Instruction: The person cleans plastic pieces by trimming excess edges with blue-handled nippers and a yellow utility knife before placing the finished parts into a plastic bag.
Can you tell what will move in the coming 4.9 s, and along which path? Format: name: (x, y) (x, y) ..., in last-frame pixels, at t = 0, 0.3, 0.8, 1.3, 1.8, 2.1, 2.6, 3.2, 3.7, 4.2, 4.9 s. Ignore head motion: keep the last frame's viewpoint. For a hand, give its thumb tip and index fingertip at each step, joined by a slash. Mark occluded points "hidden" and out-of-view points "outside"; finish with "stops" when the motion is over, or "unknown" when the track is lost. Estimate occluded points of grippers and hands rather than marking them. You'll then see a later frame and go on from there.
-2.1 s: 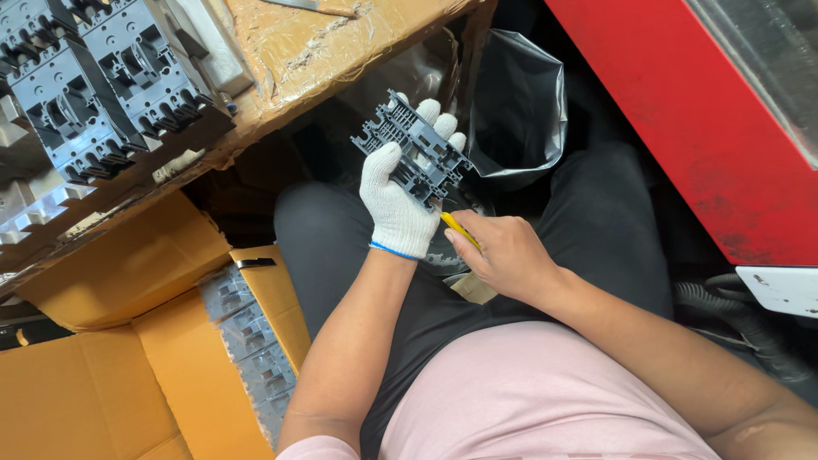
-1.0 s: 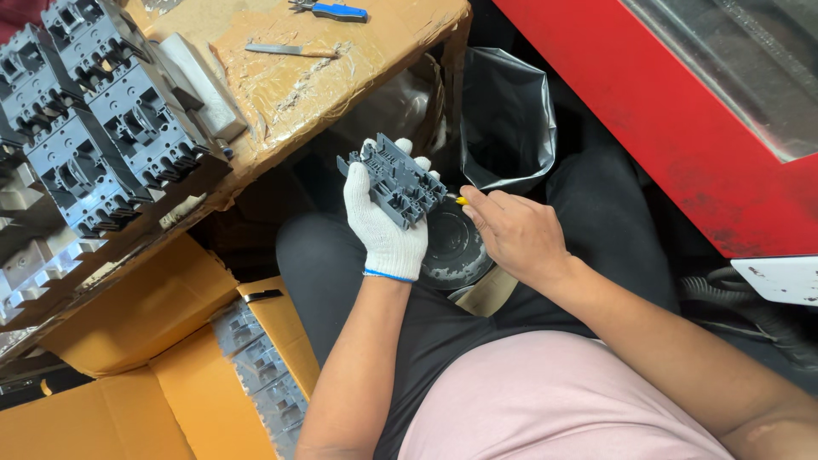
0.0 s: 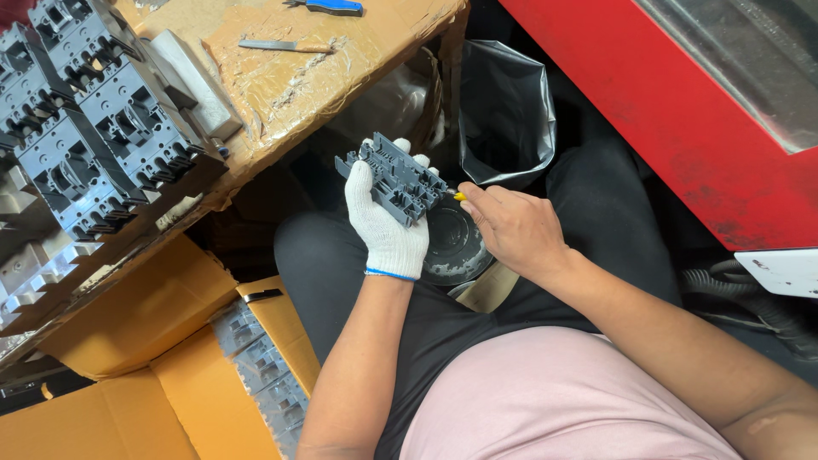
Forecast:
gray plastic breaker housing: (394, 179) (392, 179) (392, 180) (400, 178) (403, 178) (405, 176) (414, 184) (411, 187) (415, 187) (421, 193) (433, 202)
yellow utility knife: (461, 198) (460, 204) (462, 217) (482, 206) (494, 207) (503, 196) (454, 214) (448, 222) (453, 213) (453, 215) (509, 190)
left hand: (358, 165)/(375, 140) (358, 165)/(377, 142) (352, 168)/(375, 146) (363, 174)/(380, 134) (371, 181)/(387, 129) (375, 188)/(390, 127) (389, 192)/(396, 127) (378, 189)/(393, 127) (386, 191)/(391, 128) (397, 195)/(399, 130) (344, 185)/(430, 141)
right hand: (464, 206)/(463, 185) (464, 211)/(461, 192) (466, 221)/(467, 211) (462, 203)/(458, 199) (475, 192)/(477, 202) (492, 198)/(479, 187) (457, 229)/(481, 232) (455, 237)/(482, 239) (463, 229)/(484, 233) (461, 230)/(483, 233) (482, 224)/(477, 187)

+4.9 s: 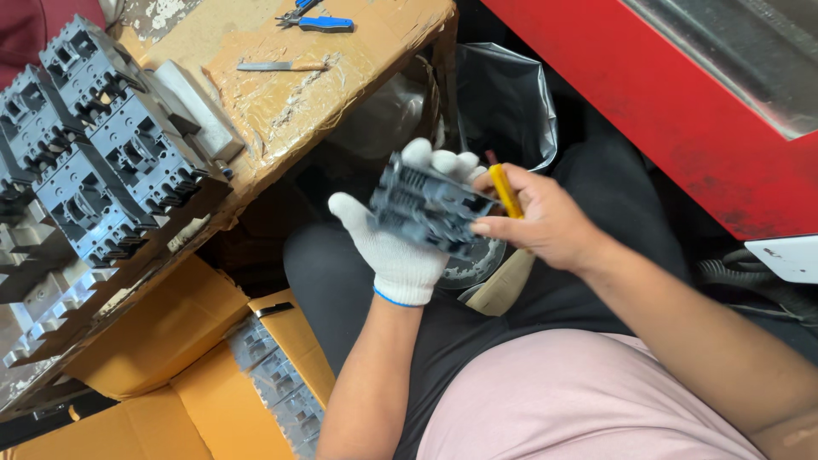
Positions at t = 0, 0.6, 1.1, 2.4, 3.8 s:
gray plastic breaker housing: (431, 207) (424, 195) (435, 198) (420, 204) (406, 200)
yellow utility knife: (506, 193) (488, 212) (463, 214) (463, 250) (477, 223)
left hand: (342, 195)/(424, 148) (372, 192)/(415, 132) (398, 195)/(417, 137) (372, 179)/(402, 142) (369, 185)/(381, 144)
right hand: (480, 227)/(475, 190) (500, 225)/(486, 214) (468, 230)/(493, 232) (469, 258)/(473, 252) (482, 230)/(462, 208)

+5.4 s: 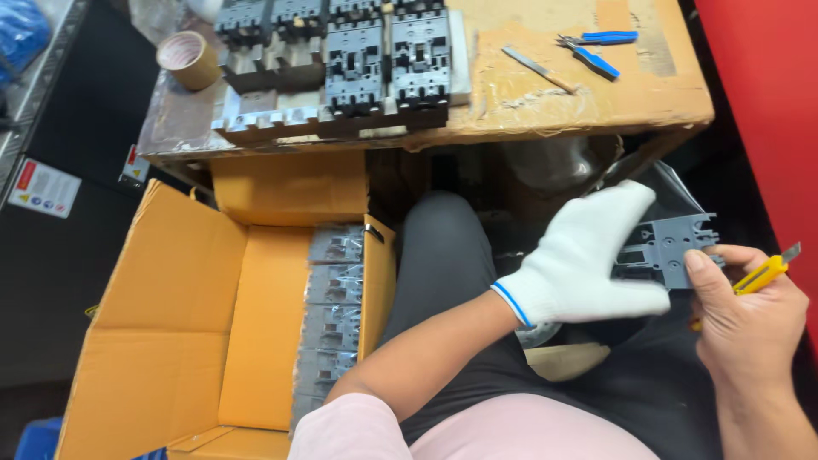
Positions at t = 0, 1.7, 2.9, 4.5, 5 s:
gray plastic breaker housing: (662, 252) hidden (249, 82) hidden hidden
gray plastic breaker housing: (354, 66) (354, 66) (355, 64) hidden (547, 246)
yellow utility knife: (757, 279) (647, 293) (593, 83) (592, 70) hidden
left hand: (651, 273)/(627, 192) (244, 44)/(243, 45) (360, 60)/(322, 40) unknown
right hand: (687, 260)/(699, 258) (644, 285)/(638, 269) (618, 93)/(597, 96) (656, 272)/(633, 272) (647, 287)/(624, 284)

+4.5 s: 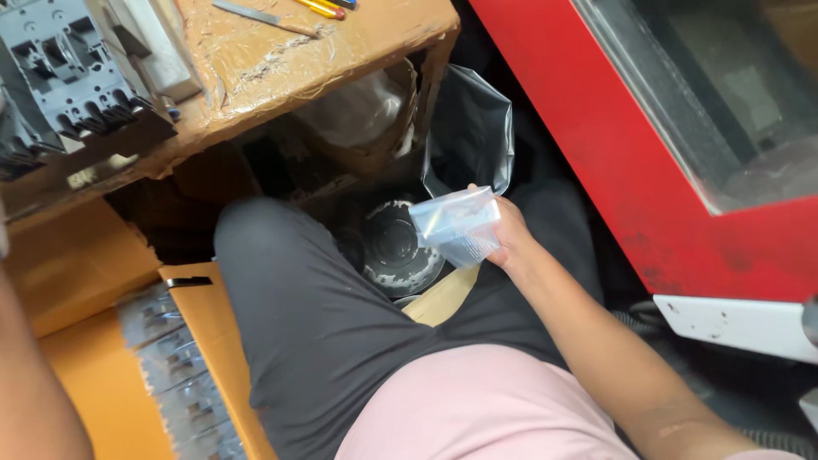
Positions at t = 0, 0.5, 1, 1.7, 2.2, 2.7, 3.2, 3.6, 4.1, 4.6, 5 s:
gray plastic breaker housing: hidden (337, 232) (391, 246) (392, 233) (392, 231) (409, 239) (395, 243) (410, 249) (406, 249) (456, 308) (438, 284)
small clear plastic bag: (456, 226) (458, 239) (456, 242) (430, 247) (435, 249) (451, 228) (444, 223) (434, 208) (456, 218) (460, 215) (457, 205)
right hand: (475, 184)/(459, 193) (474, 201)/(457, 207) (470, 198)/(449, 205) (439, 243)/(426, 231) (431, 242)/(425, 242) (440, 219)/(435, 239) (450, 217)/(436, 230) (437, 230)/(425, 234) (480, 196)/(464, 213) (485, 191)/(468, 207) (489, 189)/(467, 198)

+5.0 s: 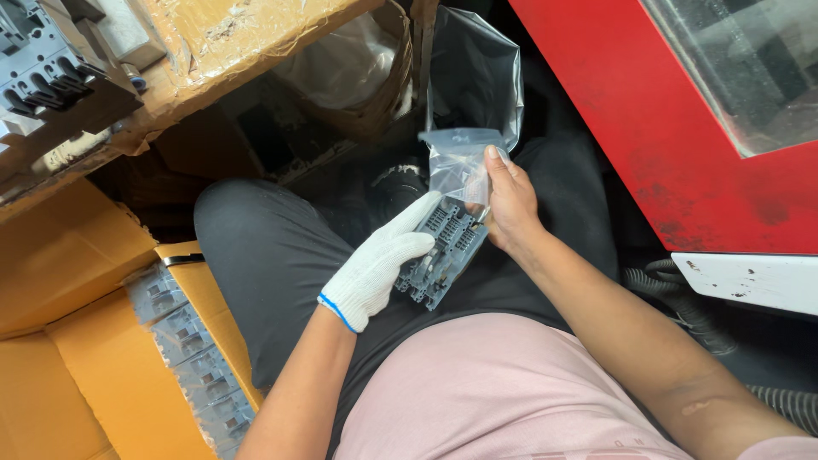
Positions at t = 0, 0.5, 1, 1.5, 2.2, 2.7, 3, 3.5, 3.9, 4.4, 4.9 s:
gray plastic breaker housing: (441, 250) (438, 250) (437, 233) (420, 222) (425, 214) (424, 226) (439, 204) (435, 230) (430, 258) (407, 205) (86, 332)
small clear plastic bag: (460, 166) (455, 167) (445, 184) (416, 176) (427, 187) (423, 215) (443, 204) (448, 246) (440, 262) (412, 211) (85, 317)
left hand: (429, 244)/(440, 202) (421, 239)/(432, 194) (418, 224)/(415, 184) (399, 211)/(402, 180) (402, 212)/(418, 184) (403, 226)/(396, 192) (405, 239)/(393, 187) (449, 240)/(444, 207) (388, 212)/(402, 191) (393, 229)/(396, 201) (94, 321)/(72, 306)
right hand: (494, 147)/(471, 159) (490, 151)/(465, 157) (472, 169)/(448, 179) (451, 208)/(463, 171) (441, 202)/(451, 210) (448, 193)/(459, 205) (465, 190)/(474, 196) (445, 232)/(450, 225) (446, 221)/(399, 254) (433, 208)/(408, 199) (393, 259)/(372, 228)

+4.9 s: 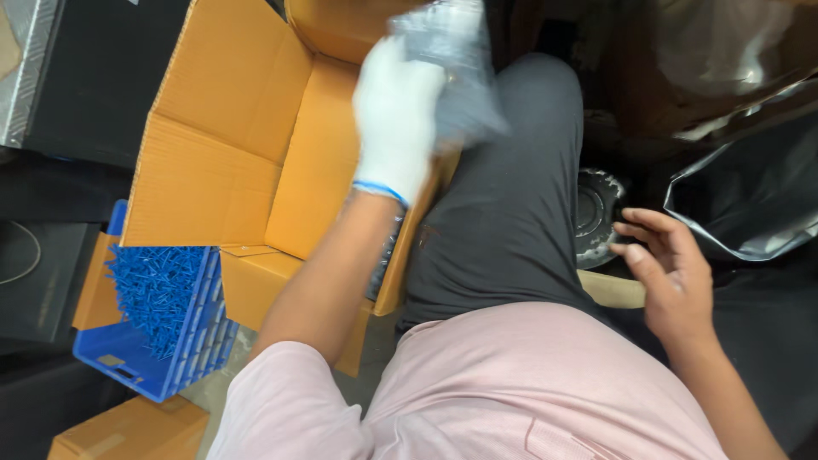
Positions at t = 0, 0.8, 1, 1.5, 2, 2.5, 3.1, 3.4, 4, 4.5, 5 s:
gray plastic breaker housing: (450, 83) (335, 73) (324, 55) stops
small clear plastic bag: (449, 73) (340, 78) (328, 60) stops
left hand: (431, 81)/(430, 58) (326, 72)/(318, 80) (376, 48)/(348, 25) (666, 262)/(665, 255) (644, 276)/(647, 261) (657, 293)/(657, 275) (666, 292)/(662, 277) (670, 295)/(665, 281) (669, 301)/(659, 291) (658, 300)/(648, 294) (657, 298)/(644, 289)
right hand: (625, 252)/(635, 214) (642, 248)/(640, 227) (651, 247)/(649, 228) (730, 238)/(730, 232) (663, 206)/(659, 208) (648, 210)/(641, 215) (649, 210)/(636, 219) (656, 216)/(642, 226) (662, 236)/(639, 242) (663, 234)/(642, 242) (667, 234)/(646, 244)

